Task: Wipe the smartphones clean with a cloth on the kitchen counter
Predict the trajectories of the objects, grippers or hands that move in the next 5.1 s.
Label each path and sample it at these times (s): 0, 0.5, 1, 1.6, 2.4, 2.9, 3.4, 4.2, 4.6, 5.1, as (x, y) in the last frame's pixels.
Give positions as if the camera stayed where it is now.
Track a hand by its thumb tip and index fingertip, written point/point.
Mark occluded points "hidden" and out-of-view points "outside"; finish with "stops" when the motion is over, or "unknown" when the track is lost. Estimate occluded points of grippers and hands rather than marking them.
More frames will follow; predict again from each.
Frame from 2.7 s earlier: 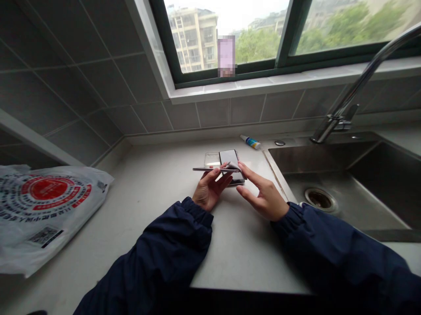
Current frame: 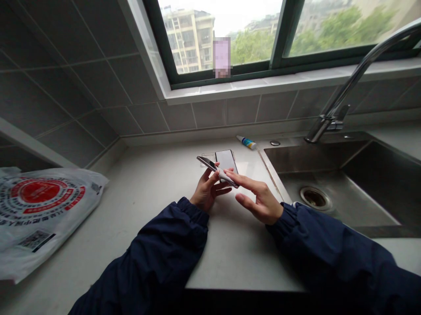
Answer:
silver-edged smartphone: (216, 171) (220, 171) (226, 179) (228, 186) stops
small grey cleaning cloth: (225, 177) (225, 179) (227, 169) (233, 166) (239, 168) (244, 174) (243, 174) (238, 168) stops
left hand: (220, 171)/(221, 164) (218, 169)/(228, 168) (225, 175)/(236, 175) (228, 183)/(240, 186) (223, 181)/(240, 187) (221, 179)/(241, 187) (224, 182)/(238, 188) stops
right hand: (236, 197)/(227, 173) (232, 210)/(223, 174) (232, 201)/(227, 170) (236, 185)/(233, 163) (242, 176)/(239, 161) (246, 169)/(234, 168) (246, 170)/(236, 163) (242, 176)/(239, 159) (241, 176)/(237, 160) (239, 181)/(240, 158)

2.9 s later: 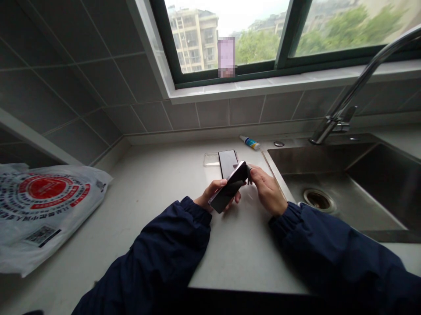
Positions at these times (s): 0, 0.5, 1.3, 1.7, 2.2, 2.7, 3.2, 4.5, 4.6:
silver-edged smartphone: (229, 187) (232, 188) (231, 187) (231, 187) (231, 188) (232, 189) (231, 188) (226, 178) (224, 176)
small grey cleaning cloth: (249, 175) (248, 174) (244, 169) (246, 168) (245, 168) (247, 170) (248, 174) (238, 170) (237, 172)
left hand: (226, 179)/(246, 188) (230, 182)/(243, 189) (230, 182)/(244, 187) (229, 181)/(244, 187) (231, 183)/(246, 190) (231, 183)/(244, 189) (230, 181)/(245, 189) (211, 166)/(231, 170) (208, 165)/(230, 170)
right hand: (252, 170)/(240, 168) (252, 171)/(242, 164) (249, 176)/(245, 159) (247, 177)/(243, 161) (245, 181)/(246, 159) (246, 177)/(244, 164) (246, 180)/(241, 162) (233, 199)/(241, 164) (232, 201)/(239, 165)

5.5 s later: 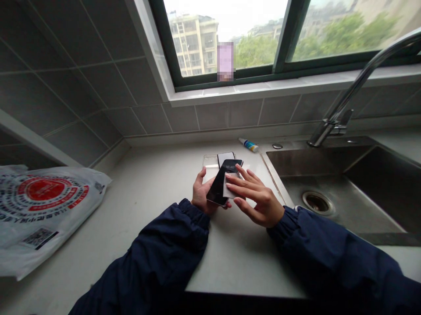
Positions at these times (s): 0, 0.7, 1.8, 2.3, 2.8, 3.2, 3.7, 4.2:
silver-edged smartphone: (223, 182) (223, 180) (232, 183) (231, 183) (237, 190) (237, 192) (231, 184) (222, 172)
small grey cleaning cloth: (229, 186) (232, 184) (232, 170) (230, 171) (229, 171) (228, 171) (228, 170) (227, 179)
left hand: (206, 168)/(232, 173) (208, 168)/(233, 172) (223, 178)/(234, 170) (226, 181)/(232, 167) (232, 191)/(235, 172) (231, 191)/(235, 173) (224, 179)/(232, 168) (213, 171)/(230, 172)
right hand: (237, 200)/(225, 185) (238, 195)/(228, 185) (236, 191)/(228, 173) (235, 196)/(228, 173) (238, 189)/(236, 163) (239, 186)/(236, 163) (235, 203)/(226, 178) (237, 195)/(224, 187)

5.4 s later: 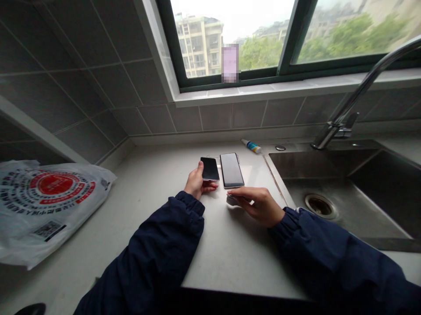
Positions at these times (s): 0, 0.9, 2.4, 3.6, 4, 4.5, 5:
small grey cleaning cloth: (233, 200) (234, 199) (241, 194) (241, 192) (242, 193) (241, 190) (230, 202)
left hand: (202, 160)/(213, 169) (217, 179)/(202, 162) (231, 184)/(226, 175) (228, 180)/(227, 177) (230, 179)/(226, 173) (228, 175)/(217, 165) (214, 164)/(232, 164)
right hand: (236, 197)/(227, 196) (238, 195)/(230, 192) (240, 182)/(239, 182) (241, 181)/(239, 179) (242, 180)/(240, 179) (243, 180)/(240, 179) (233, 196)/(227, 196)

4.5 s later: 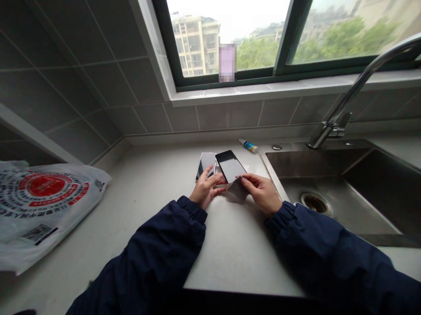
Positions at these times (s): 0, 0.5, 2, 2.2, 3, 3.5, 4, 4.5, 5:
large black smartphone: (232, 168) (222, 172) (228, 195) stops
small grey cleaning cloth: (237, 189) (226, 201) (235, 175) (233, 176) (235, 174) (225, 188) (239, 174) (235, 177) (231, 179)
left hand: (224, 174)/(213, 165) (210, 163)/(228, 163) (220, 171)/(236, 170) (219, 170)/(235, 168) (219, 171)/(236, 170) (215, 168)/(235, 169) stops
right hand: (239, 179)/(236, 178) (229, 195)/(223, 195) (235, 188)/(231, 167) (232, 193)/(228, 171) (233, 188)/(232, 166) (226, 205)/(218, 182) (233, 189)/(231, 170) unknown

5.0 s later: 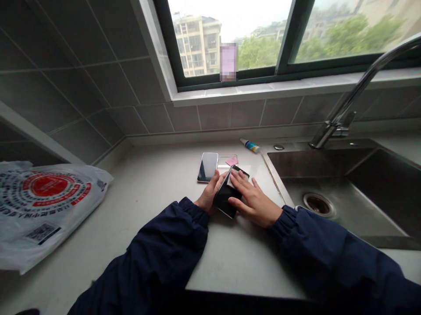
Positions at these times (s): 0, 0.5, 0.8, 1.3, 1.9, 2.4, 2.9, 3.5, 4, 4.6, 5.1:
large black smartphone: (231, 192) (232, 193) (231, 194) (231, 189) (231, 196) (231, 196) (232, 195) (231, 192) (231, 194) (230, 190) (226, 185)
small grey cleaning cloth: (233, 179) (233, 180) (240, 173) (222, 200) (237, 175) (238, 176) (230, 184) (241, 172) (244, 172) (246, 172) (239, 176)
left hand: (218, 169)/(236, 169) (218, 168)/(237, 170) (220, 171)/(238, 170) (209, 168)/(232, 171) (214, 170)/(238, 171) (219, 171)/(239, 171) (216, 170)/(237, 172) (216, 169)/(239, 169) (219, 170)/(241, 172) (219, 170)/(238, 169) (215, 168)/(233, 166)
right hand: (230, 198)/(228, 174) (232, 194)/(227, 173) (236, 188)/(237, 165) (227, 222)/(214, 195) (235, 191)/(233, 168) (237, 188)/(234, 168) (231, 199)/(224, 178) (240, 184)/(238, 166) (243, 179)/(240, 165) (246, 177)/(242, 166) (238, 185)/(234, 169)

